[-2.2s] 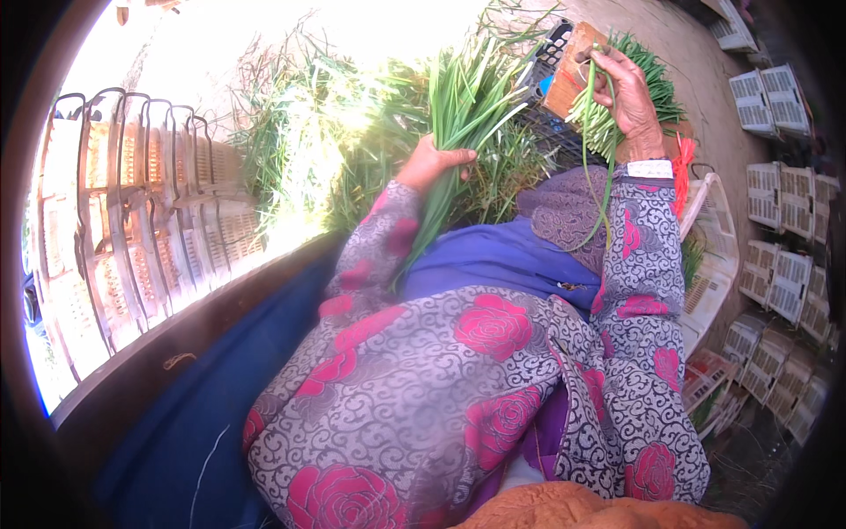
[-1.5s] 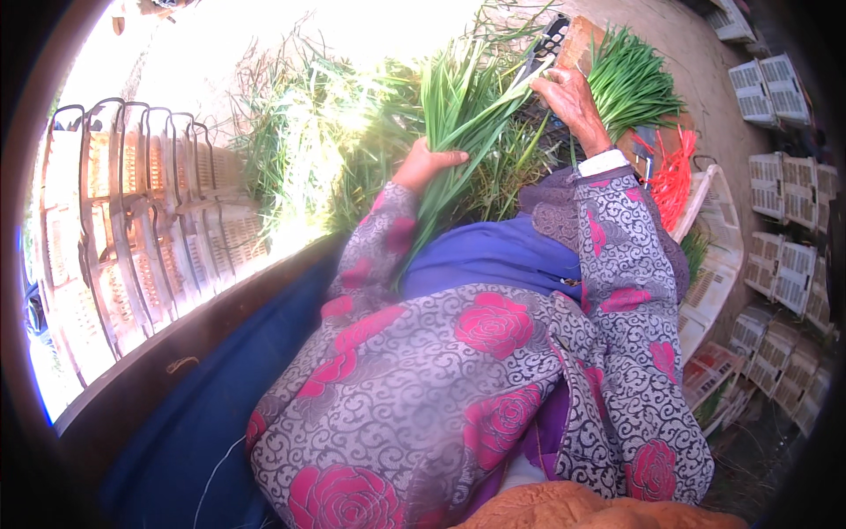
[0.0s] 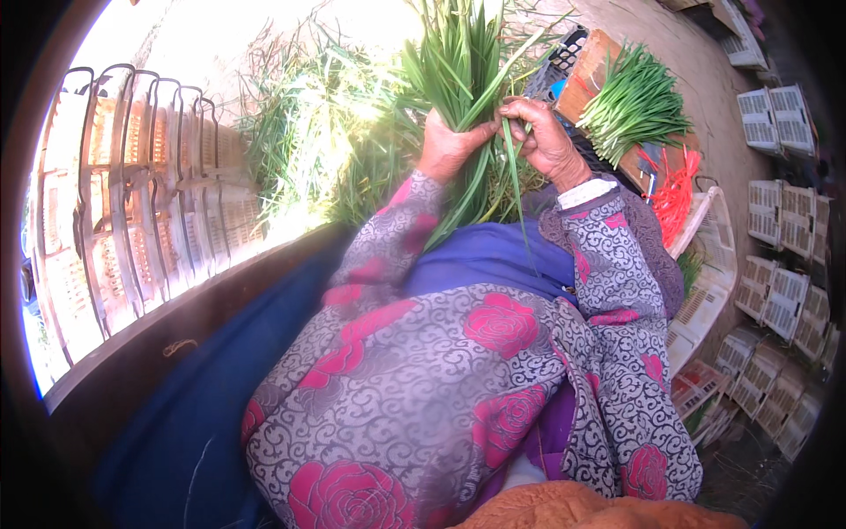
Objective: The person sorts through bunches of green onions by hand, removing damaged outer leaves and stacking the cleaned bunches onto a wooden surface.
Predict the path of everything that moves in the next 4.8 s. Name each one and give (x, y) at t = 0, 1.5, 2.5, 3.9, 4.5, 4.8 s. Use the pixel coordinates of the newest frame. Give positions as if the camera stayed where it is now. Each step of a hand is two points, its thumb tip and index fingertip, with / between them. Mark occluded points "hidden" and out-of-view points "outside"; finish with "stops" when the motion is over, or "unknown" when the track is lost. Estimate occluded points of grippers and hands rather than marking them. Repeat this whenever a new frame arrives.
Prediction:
bunch of green onions: (464, 99) (433, 109) (446, 102) (452, 104) (456, 109) (451, 112)
single green onion: (512, 161) (567, 163) (570, 158) hidden hidden hidden
left hand: (497, 124)/(487, 102) (455, 131)/(453, 111) (463, 131)/(460, 107) (458, 140)/(464, 124) (465, 150)/(473, 128) (459, 149)/(468, 130)
right hand: (504, 109)/(508, 121) (553, 86)/(556, 102) (586, 119)/(573, 100) (539, 143)/(546, 128) (544, 95)/(541, 107) (523, 230)/(510, 227)

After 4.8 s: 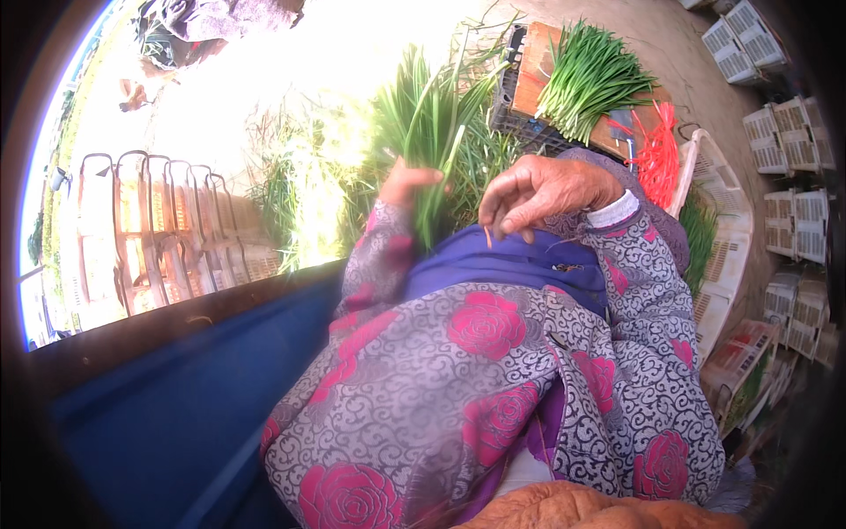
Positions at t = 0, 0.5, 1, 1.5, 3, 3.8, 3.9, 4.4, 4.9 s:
bunch of green onions: (424, 140) (422, 142) (418, 147) (384, 150) (424, 162) (442, 176) (449, 161) (440, 135) (438, 136)
single green onion: (451, 159) (449, 162) (444, 176) (407, 182) (442, 199) (463, 202) (471, 184) (481, 163) (469, 153)
left hand: (439, 173)/(446, 153) (437, 174)/(445, 156) (429, 182)/(442, 160) (396, 182)/(412, 172) (434, 203)/(440, 193) (454, 211)/(455, 197) (462, 196)/(465, 185) (462, 159)/(464, 144) (460, 154)/(464, 154)
right hand: (502, 228)/(494, 230) (540, 65)/(534, 80) (563, 55)/(559, 69) (546, 135)/(546, 132) (612, 75)/(633, 71) (560, 125)/(563, 119) (562, 111)/(567, 102) (482, 123)/(489, 134) (479, 122)/(477, 130)

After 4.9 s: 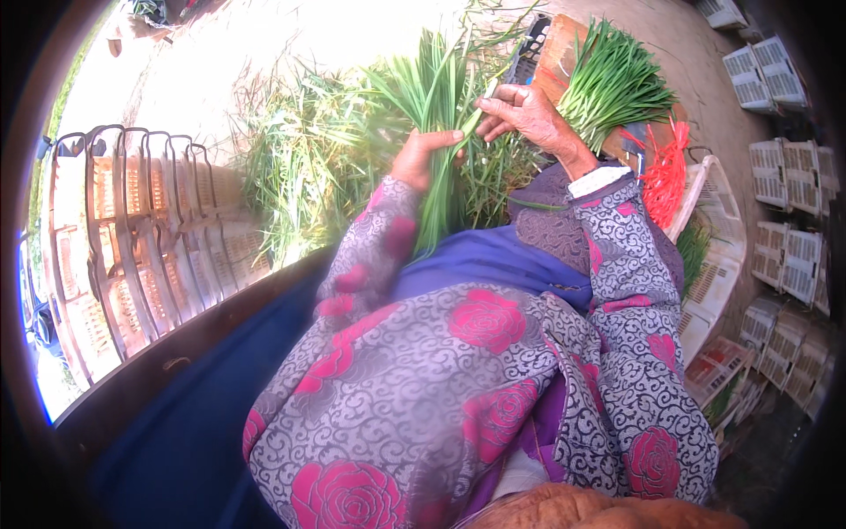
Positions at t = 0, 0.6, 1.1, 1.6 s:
single green onion: (467, 132) (454, 132) (454, 133) (491, 148)
left hand: (457, 133)/(461, 133) (443, 138)/(461, 129) (449, 131)/(449, 116) (448, 143)/(457, 122)
right hand: (482, 101)/(478, 109) (501, 89)/(496, 93) (473, 103)/(467, 106) (462, 96)/(467, 102)

